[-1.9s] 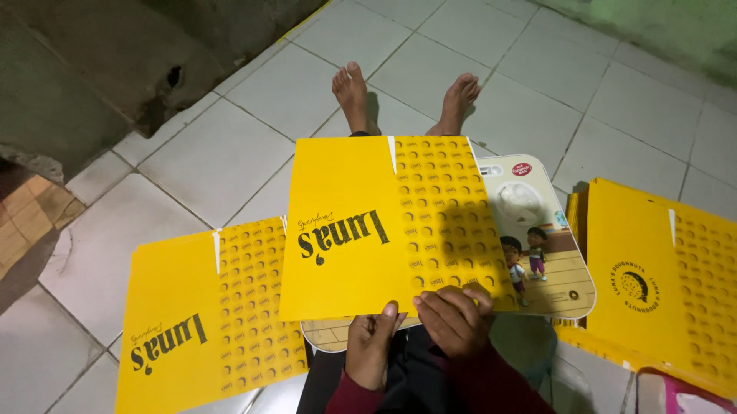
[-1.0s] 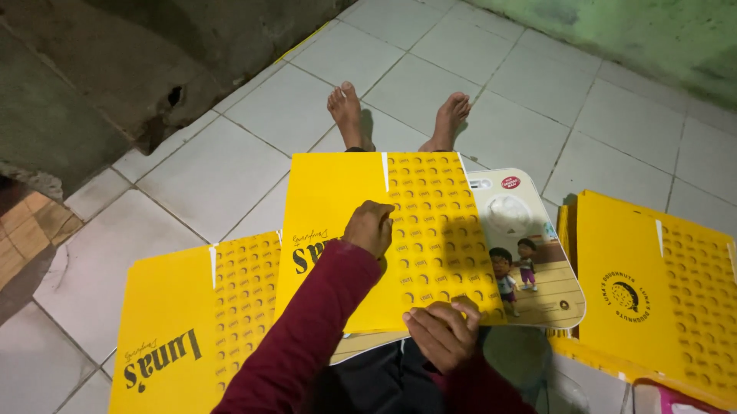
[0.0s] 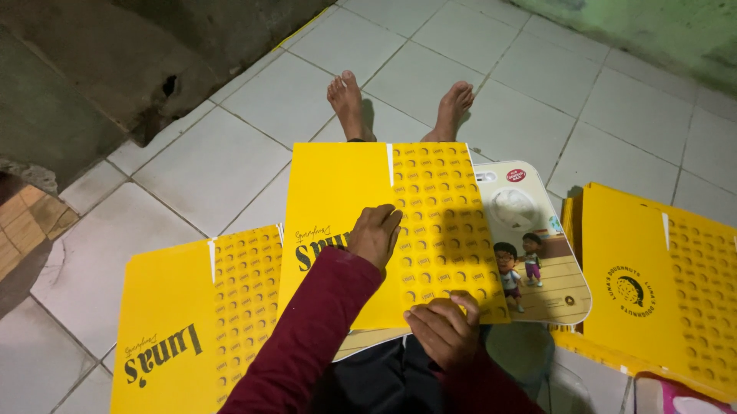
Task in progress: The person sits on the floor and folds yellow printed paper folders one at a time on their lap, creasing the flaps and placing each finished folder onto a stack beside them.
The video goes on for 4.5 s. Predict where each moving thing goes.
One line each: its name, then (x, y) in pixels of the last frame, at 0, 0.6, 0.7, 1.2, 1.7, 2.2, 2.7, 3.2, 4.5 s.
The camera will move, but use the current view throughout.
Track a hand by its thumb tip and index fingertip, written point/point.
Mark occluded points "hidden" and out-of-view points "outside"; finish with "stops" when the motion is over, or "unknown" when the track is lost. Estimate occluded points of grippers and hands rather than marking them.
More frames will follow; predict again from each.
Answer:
left hand: (395, 229)/(399, 216) (410, 269)/(399, 214) (411, 269)/(398, 213) (408, 271)/(396, 215) (409, 270)/(394, 215) (411, 267)/(398, 216) (409, 265)/(399, 214) (411, 274)/(401, 215) (386, 215)/(389, 200)
right hand: (409, 317)/(407, 313) (409, 322)/(408, 313) (410, 325)/(407, 313) (412, 331)/(405, 316) (413, 337)/(405, 318) (413, 330)/(408, 318) (410, 328)/(407, 317) (422, 335)/(414, 313) (407, 305)/(403, 295)

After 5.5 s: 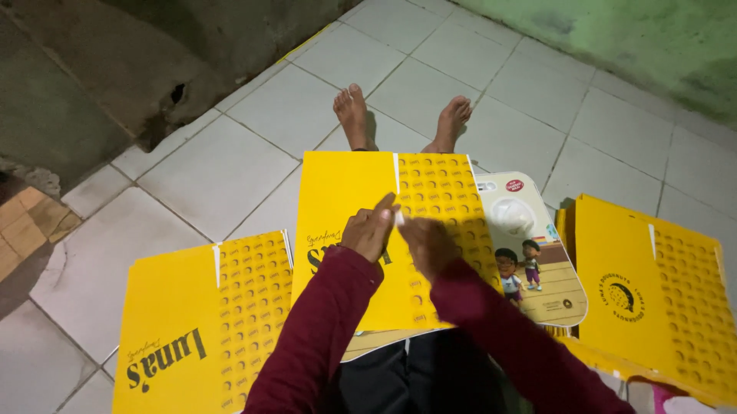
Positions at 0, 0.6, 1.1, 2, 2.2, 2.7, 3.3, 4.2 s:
small white tissue wad: (400, 217) (400, 283) (399, 178) (480, 165) (473, 156) (487, 156) (481, 161) (478, 163)
left hand: (380, 215)/(387, 198) (368, 210)/(374, 199) (380, 219)/(382, 202) (402, 231)/(398, 208) (403, 233)/(400, 208) (404, 233)/(402, 208) (404, 233)/(401, 207) (398, 230)/(400, 204)
right hand: (410, 240)/(399, 224) (413, 310)/(405, 290) (412, 203)/(402, 187) (482, 159)/(476, 152) (469, 157)/(471, 151) (468, 146)/(476, 129) (465, 154)/(477, 159) (465, 155)/(475, 164)

